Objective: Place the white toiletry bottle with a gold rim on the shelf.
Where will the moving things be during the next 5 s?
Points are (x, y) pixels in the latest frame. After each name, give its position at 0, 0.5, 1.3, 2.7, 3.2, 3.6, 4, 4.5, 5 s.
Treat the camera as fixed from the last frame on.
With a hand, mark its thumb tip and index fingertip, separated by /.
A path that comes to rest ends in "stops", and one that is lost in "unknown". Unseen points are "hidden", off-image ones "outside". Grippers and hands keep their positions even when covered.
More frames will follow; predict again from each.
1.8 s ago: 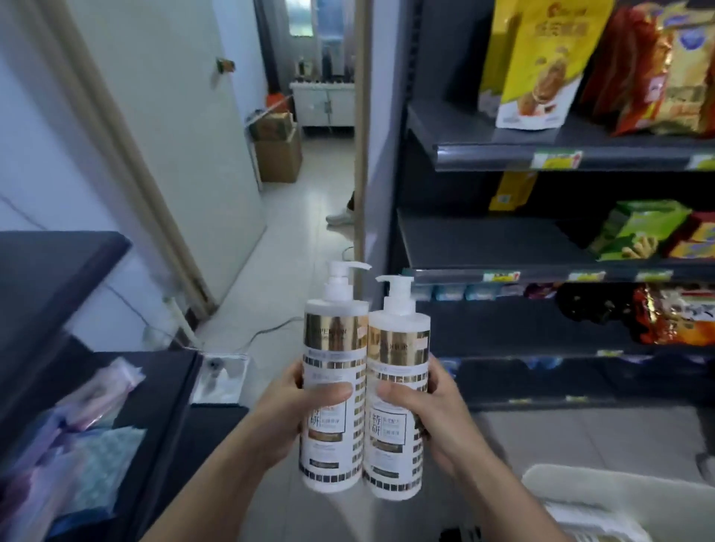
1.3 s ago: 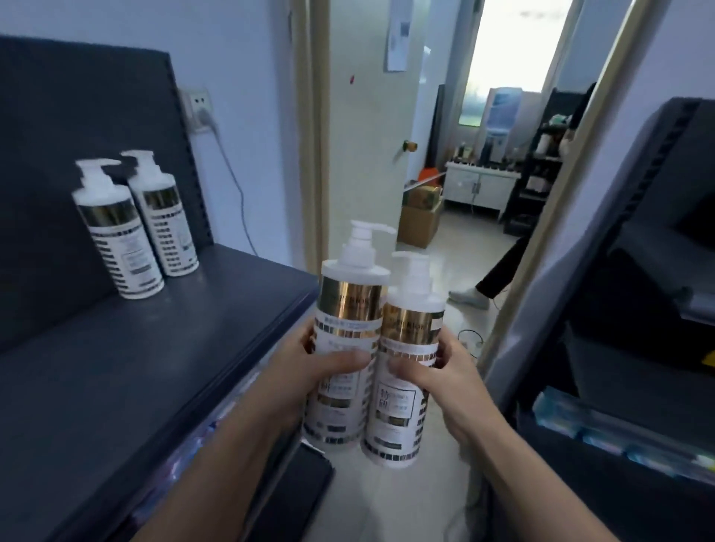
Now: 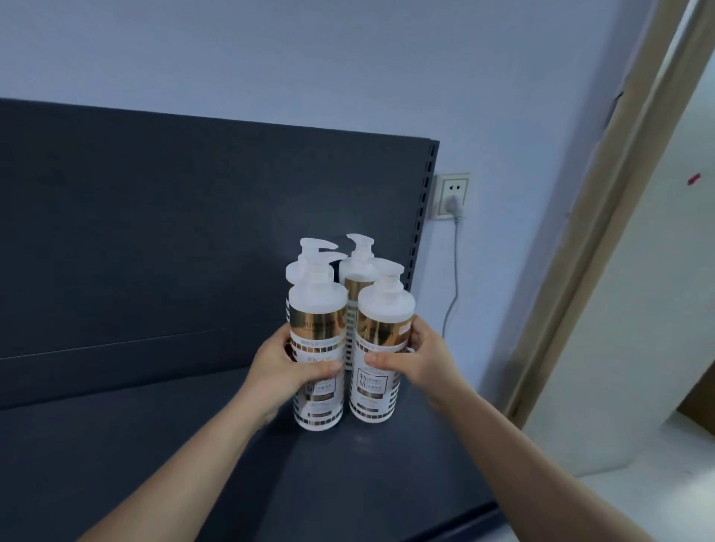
white pump bottle with gold band: (318, 352) (344, 311) (380, 365) outside stops
white pump bottle with gold band: (380, 349) (381, 318) (408, 347) (334, 428) stops
left hand: (339, 372)/(321, 334) (343, 371)/(316, 327) (334, 402)/(300, 381) outside unknown
right hand: (368, 365)/(382, 327) (360, 350)/(376, 315) (384, 398)/(399, 343) unknown

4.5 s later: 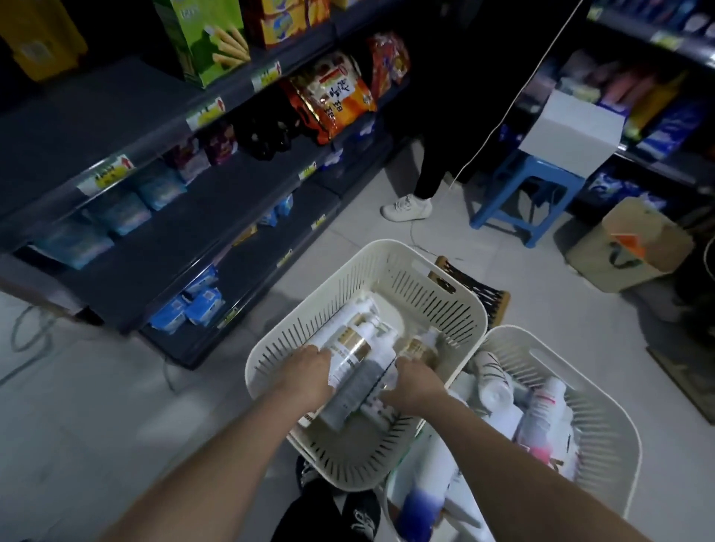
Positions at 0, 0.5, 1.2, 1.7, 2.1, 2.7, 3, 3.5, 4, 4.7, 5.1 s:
white pump bottle with gold band: (344, 355) (348, 360) (340, 368) (339, 369) (336, 365) (134, 441) outside hidden hidden hidden hidden
white pump bottle with gold band: (411, 360) (394, 379) (384, 386) (389, 370) (388, 341) (266, 392) outside hidden hidden hidden hidden
left hand: (334, 386)/(327, 357) (358, 373)/(337, 327) (354, 370)/(336, 344) (356, 375)/(340, 346) (362, 363)/(333, 331) (154, 474)/(83, 432) outside unknown
right hand: (381, 392)/(397, 368) (392, 347)/(429, 341) (386, 348)/(402, 356) (382, 337)/(411, 336) (364, 324)/(396, 295) (226, 380)/(269, 301) outside unknown

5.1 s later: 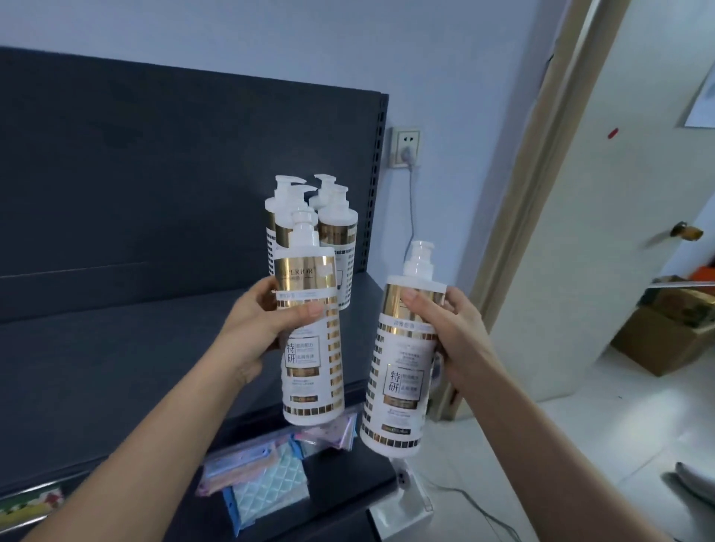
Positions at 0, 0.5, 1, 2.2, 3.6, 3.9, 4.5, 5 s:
white pump bottle with gold band: (309, 329) (310, 267) (317, 267) (223, 262) (198, 267) (219, 261) (244, 247) (247, 256)
white pump bottle with gold band: (402, 358) (372, 280) (354, 268) (277, 276) (240, 243) (228, 214) stops
left hand: (323, 311)/(308, 284) (321, 282)/(299, 252) (325, 288)/(292, 253) (232, 295)/(215, 263) (213, 309)/(197, 271) (232, 302)/(207, 267) (261, 282)/(237, 255) (262, 298)/(241, 273)
right hand: (399, 297)/(412, 293) (370, 249)/(378, 235) (349, 257)/(354, 231) (264, 292)/(274, 250) (221, 247)/(253, 241) (246, 258)/(234, 255) (263, 259)/(254, 249) (297, 292)/(300, 275)

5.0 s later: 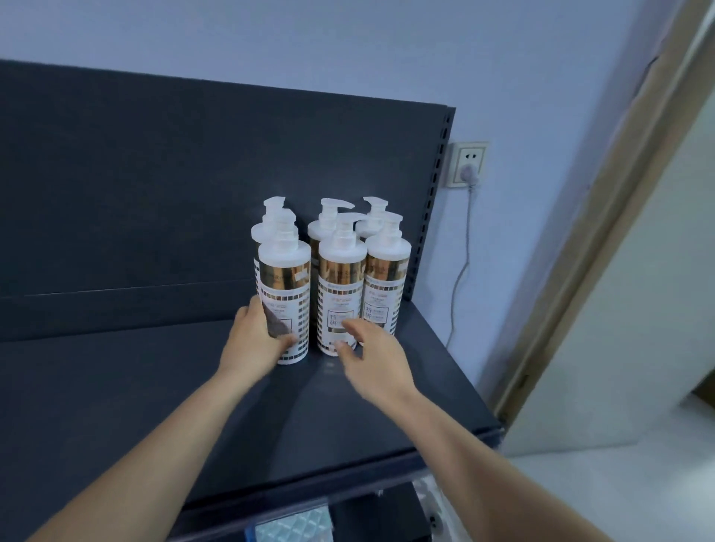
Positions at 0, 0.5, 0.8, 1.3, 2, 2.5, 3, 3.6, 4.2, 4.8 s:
white pump bottle with gold band: (285, 296) (274, 323) stops
left hand: (298, 338)/(277, 306) (382, 433)/(363, 374) (454, 501)/(453, 421) outside unknown
right hand: (338, 338)/(342, 316) (444, 448)/(457, 406) outside/(552, 509) outside unknown

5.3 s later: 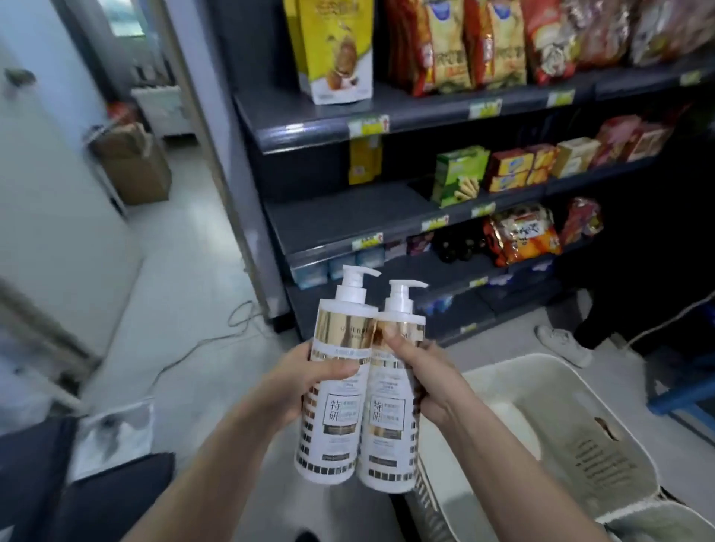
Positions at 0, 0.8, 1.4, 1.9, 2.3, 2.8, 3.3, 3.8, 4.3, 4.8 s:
white pump bottle with gold band: (336, 386) outside outside outside outside outside outside outside outside outside
white pump bottle with gold band: (393, 397) (7, 323) outside outside outside outside outside outside stops
left hand: (368, 373)/(372, 350) outside outside outside outside outside outside outside outside outside
right hand: (377, 335)/(379, 338) outside outside outside outside outside outside outside outside outside

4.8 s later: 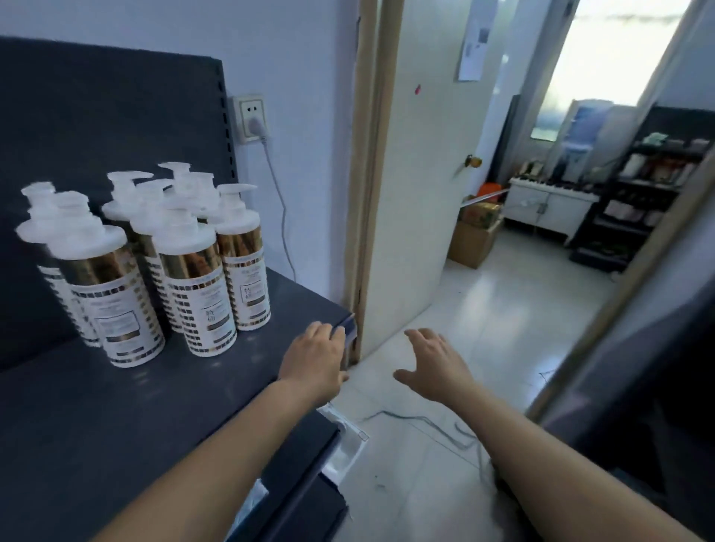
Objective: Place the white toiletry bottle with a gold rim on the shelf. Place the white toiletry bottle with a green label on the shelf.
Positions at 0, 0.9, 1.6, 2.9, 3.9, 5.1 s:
left hand: (352, 367)/(343, 326) outside unknown
right hand: (393, 370)/(408, 332) outside unknown

